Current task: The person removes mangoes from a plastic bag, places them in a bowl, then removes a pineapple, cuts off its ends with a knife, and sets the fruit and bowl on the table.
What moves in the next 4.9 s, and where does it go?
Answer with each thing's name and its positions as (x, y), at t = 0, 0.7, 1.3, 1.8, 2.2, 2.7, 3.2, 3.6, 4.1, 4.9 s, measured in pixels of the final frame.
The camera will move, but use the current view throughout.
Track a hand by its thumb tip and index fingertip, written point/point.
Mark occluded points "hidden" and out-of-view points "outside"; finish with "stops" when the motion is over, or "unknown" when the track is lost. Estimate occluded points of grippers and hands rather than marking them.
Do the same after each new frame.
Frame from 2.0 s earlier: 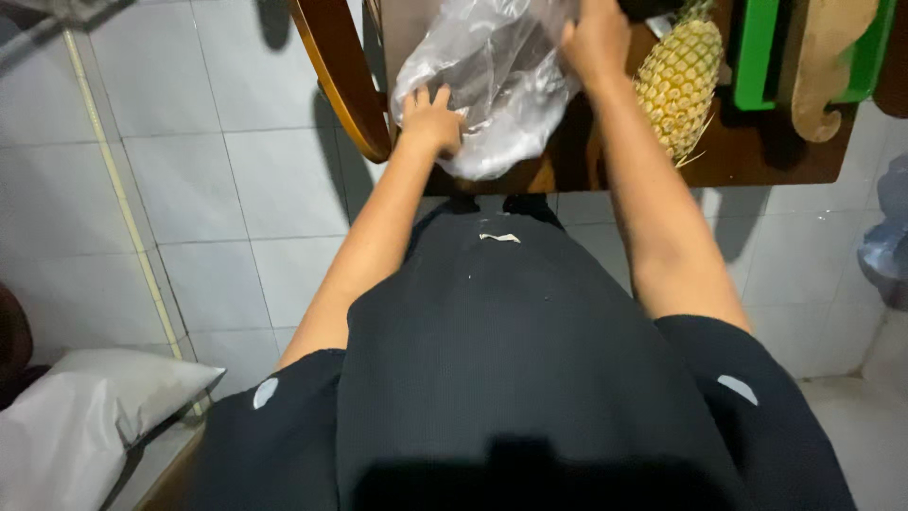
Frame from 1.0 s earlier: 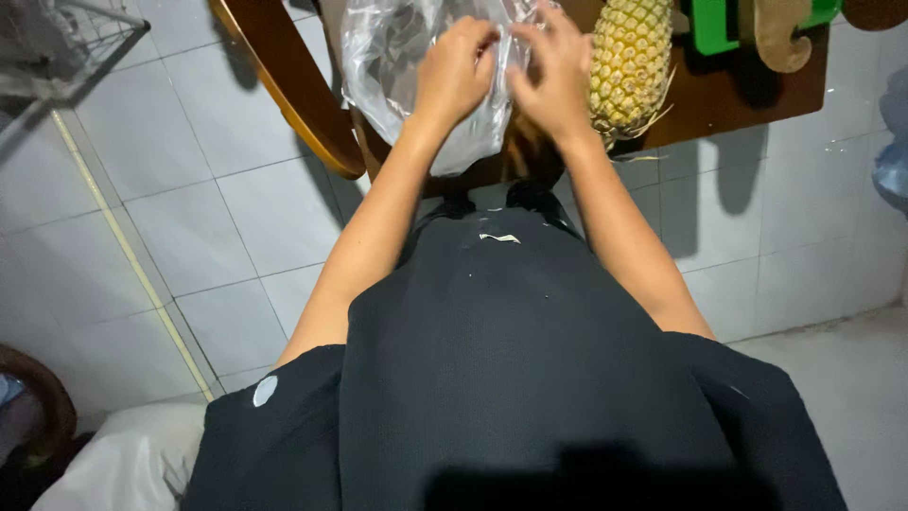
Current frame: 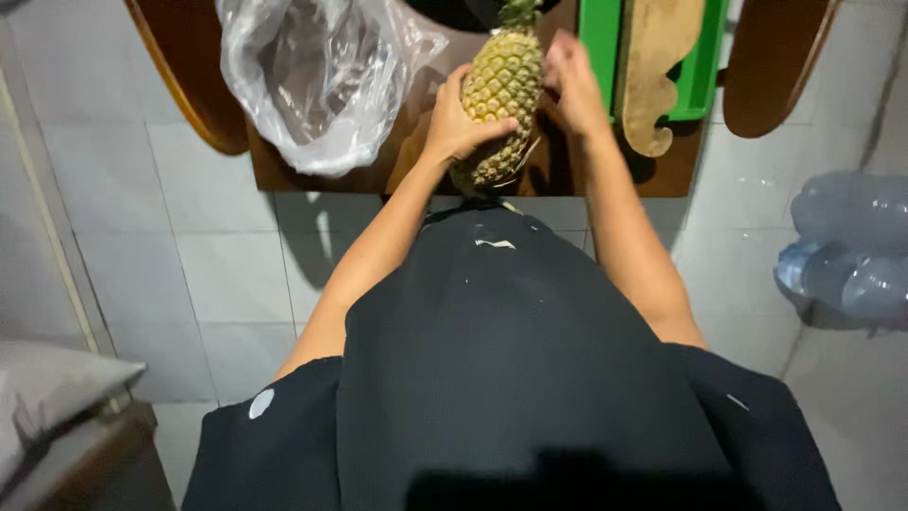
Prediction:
pineapple (base part): (499, 102) (471, 113) (482, 126) (476, 118) (412, 98) (285, 87) (339, 64) (366, 57) (404, 47) (438, 60)
leafy pineapple crown: (519, 13) (513, 25) (550, 59) (555, 18) (502, 16) hidden hidden hidden (346, 66) (346, 66)
left hand: (514, 128)/(469, 71) (493, 158)/(450, 69) (489, 169)/(468, 73) (483, 151)/(453, 56) (385, 103)/(399, 56) (239, 59)/(286, 29) (291, 23)/(341, 6) (321, 21)/outside (344, 29)/outside (374, 15)/outside
right hand: (553, 47)/(553, 29) (494, 29)/(515, 14) (548, 20)/(541, 50) outside/(548, 0) outside/(506, 1) (404, 36)/(405, 25) (420, 117)/(427, 130) (468, 83)/(440, 123) (474, 117)/(466, 128) (470, 150)/(470, 146)

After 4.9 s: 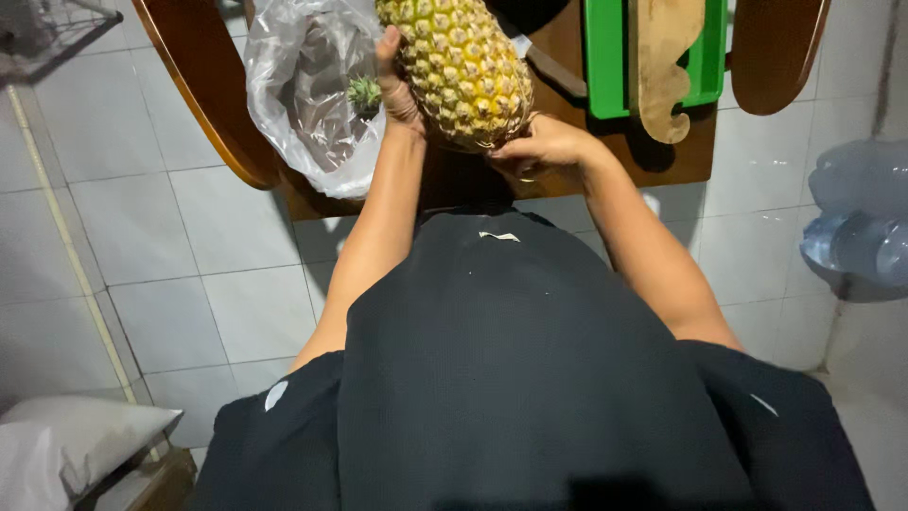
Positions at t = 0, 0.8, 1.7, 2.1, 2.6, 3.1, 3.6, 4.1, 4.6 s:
pineapple (base part): (463, 71) (471, 71) (564, 91) (616, 92) (612, 101) (532, 137) (495, 156) (486, 158) (474, 175)
kitchen knife: (536, 58) (536, 58) (617, 18) outside (651, 43) (554, 74) (619, 87) (651, 46) (539, 46)
green plastic tray: (653, 54) (653, 54) (653, 54) (644, 32) (611, 38) (529, 78) (538, 88) stops
wooden cutting board: (667, 60) (667, 60) (667, 60) (667, 32) (636, 19) (581, 76) (558, 84) (592, 74) (534, 123)
left hand: (396, 37)/(433, 13) (405, 28)/(440, 6) (538, 30)/(564, 31) (614, 27)/(631, 40) (616, 33)/(630, 46) (525, 79)/(545, 90) (476, 101)/(504, 109) (467, 99)/(498, 104) (453, 117)/(484, 116)
right hand: (496, 155)/(494, 152) (522, 163)/(538, 172) (633, 78)/(638, 36) (714, 56)/(732, 32) (623, 116)/(640, 100) (517, 176)/(516, 177) (562, 106)/(574, 115) (619, 61)/(645, 38) (532, 93)/(561, 65)

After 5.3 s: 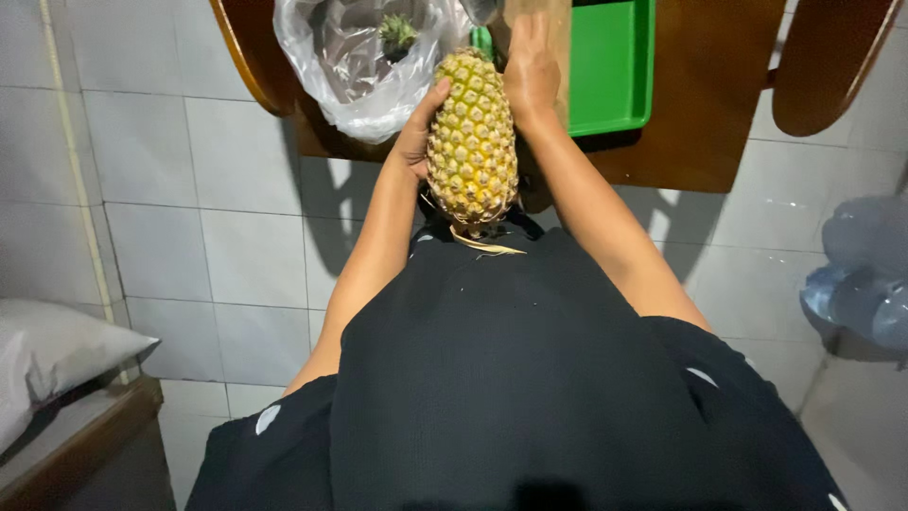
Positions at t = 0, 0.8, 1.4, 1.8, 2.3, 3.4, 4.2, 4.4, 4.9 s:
pineapple (base part): (471, 139) (468, 127) (522, 76) (534, 72) (552, 52) (547, 41) stops
kitchen knife: (490, 17) (586, 45) (634, 54) (622, 69) (627, 75) (566, 50) (567, 43) (560, 45) (561, 47)
green plastic tray: (579, 65) (579, 65) (597, 43) (598, 51) (594, 66) stops
wooden cutting board: (539, 64) (516, 72) (530, 110) stops
left hand: (445, 84)/(485, 88) (457, 65)/(488, 76) (563, 40)/outside (590, 79)/outside (545, 116)/outside (529, 76)/outside (536, 85)/outside (532, 71)/outside (524, 60)/outside
right hand: (506, 57)/(517, 30) (540, 74)/(566, 68) (597, 75)/(593, 85) (586, 102)/(578, 95) (586, 102)/(595, 115) (570, 120)/(584, 99) (566, 115)/(583, 93) (561, 119)/(579, 95) (557, 123)/(578, 111)

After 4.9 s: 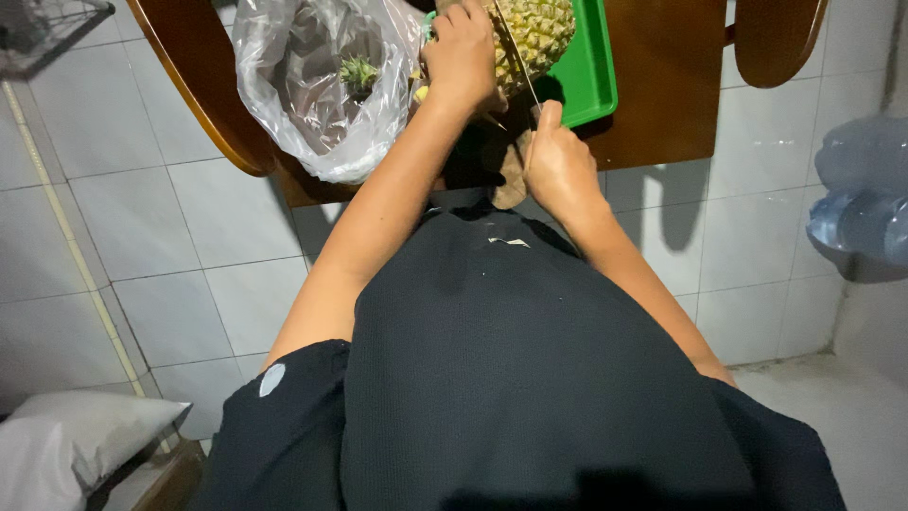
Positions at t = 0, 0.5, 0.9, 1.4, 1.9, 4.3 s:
pineapple (base part): (506, 51) (506, 52) (504, 45) (509, 48) (502, 42) (480, 56)
kitchen knife: (519, 60) (514, 48) (511, 52) (526, 70) (524, 80) (586, 80)
left hand: (486, 73)/(463, 4) (485, 75)/(468, 24) (477, 46)/(459, 10) (480, 46)/(470, 17) (495, 84)/(478, 18) (504, 63)/outside
right hand: (531, 132)/(549, 117) (526, 118)/(545, 106) (520, 89)/(535, 76) (531, 117)/(549, 114) (527, 123)/(545, 118) (578, 109)/(574, 111)

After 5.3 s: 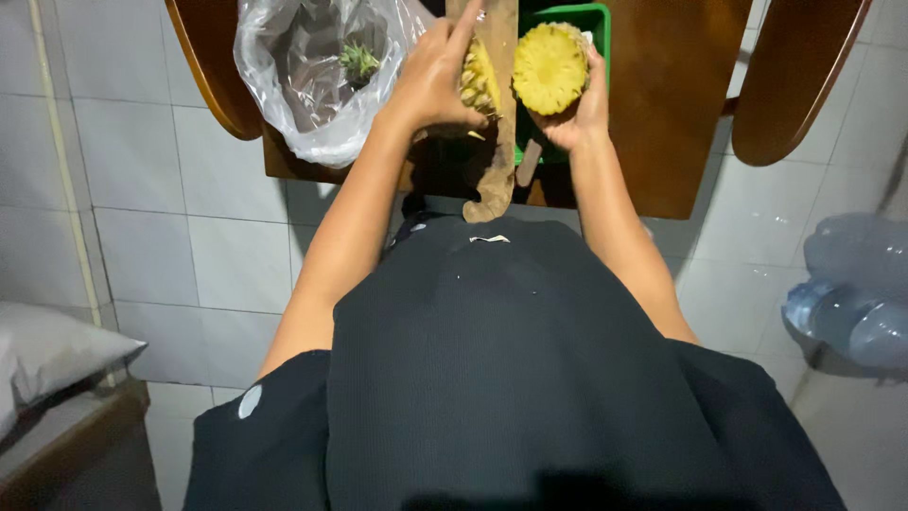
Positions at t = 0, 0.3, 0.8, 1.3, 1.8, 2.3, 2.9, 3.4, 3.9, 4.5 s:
clear plastic bag: (324, 74) (324, 74) (324, 74) (324, 74) (324, 74) (324, 74) (324, 74) (324, 74) (324, 74) (342, 66)
pineapple (base part): (468, 82) (482, 83) (439, 109) (294, 56) (321, 21) (315, 20) (308, 22) (308, 22) (308, 22) (319, 29)
pineapple top half: (550, 68) (562, 77) (540, 37) (428, 39) (448, 80) (452, 84) (498, 79) (491, 66) (487, 74) (487, 74)
leafy pineapple crown: (359, 61) (359, 61) (359, 61) (359, 61) (359, 61) (359, 61) (359, 61) (359, 61) (359, 61) (378, 66)
left hand: (479, 120)/outside (489, 138)/(454, 18) (449, 138)/(395, 67) (270, 59)/(249, 32) (352, 45)/outside (354, 51)/outside (478, 95)/(478, 58) (462, 100)/(457, 34) (306, 55)/(289, 23) (281, 56)/(272, 28)
right hand: (596, 44)/(546, 43) (611, 54)/(555, 53) (592, 6)/(532, 7) (461, 12)/(423, 14) (472, 64)/(450, 60) (474, 71)/(454, 65) (498, 99)/(527, 41) (475, 99)/(519, 11) (373, 96)/(401, 46) (383, 121)/(433, 84)

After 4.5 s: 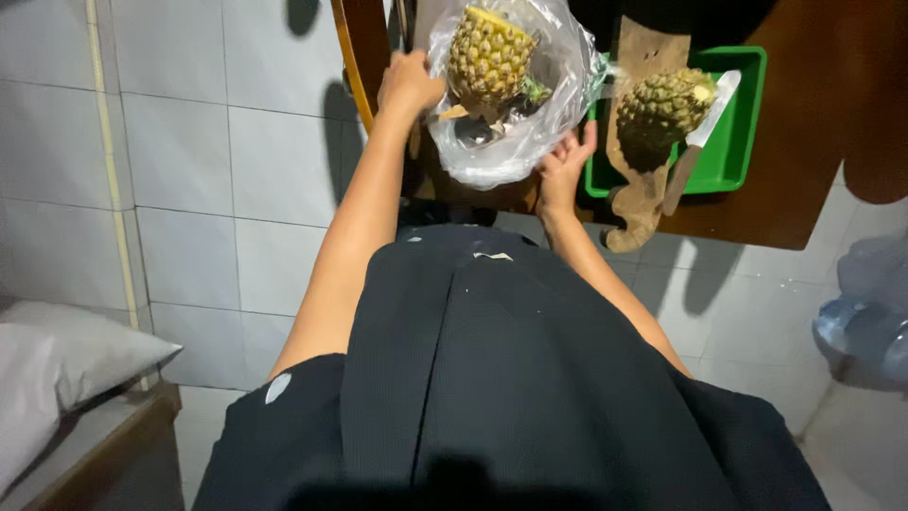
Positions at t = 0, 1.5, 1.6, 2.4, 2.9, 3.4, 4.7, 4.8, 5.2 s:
clear plastic bag: (511, 94) outside outside outside outside stops
pineapple (base part): (490, 57) outside outside outside outside stops
left hand: (433, 78)/(423, 49) outside outside outside outside outside outside outside outside
right hand: (544, 148)/(595, 114) outside outside outside outside outside outside/(608, 2) outside/(621, 1) outside

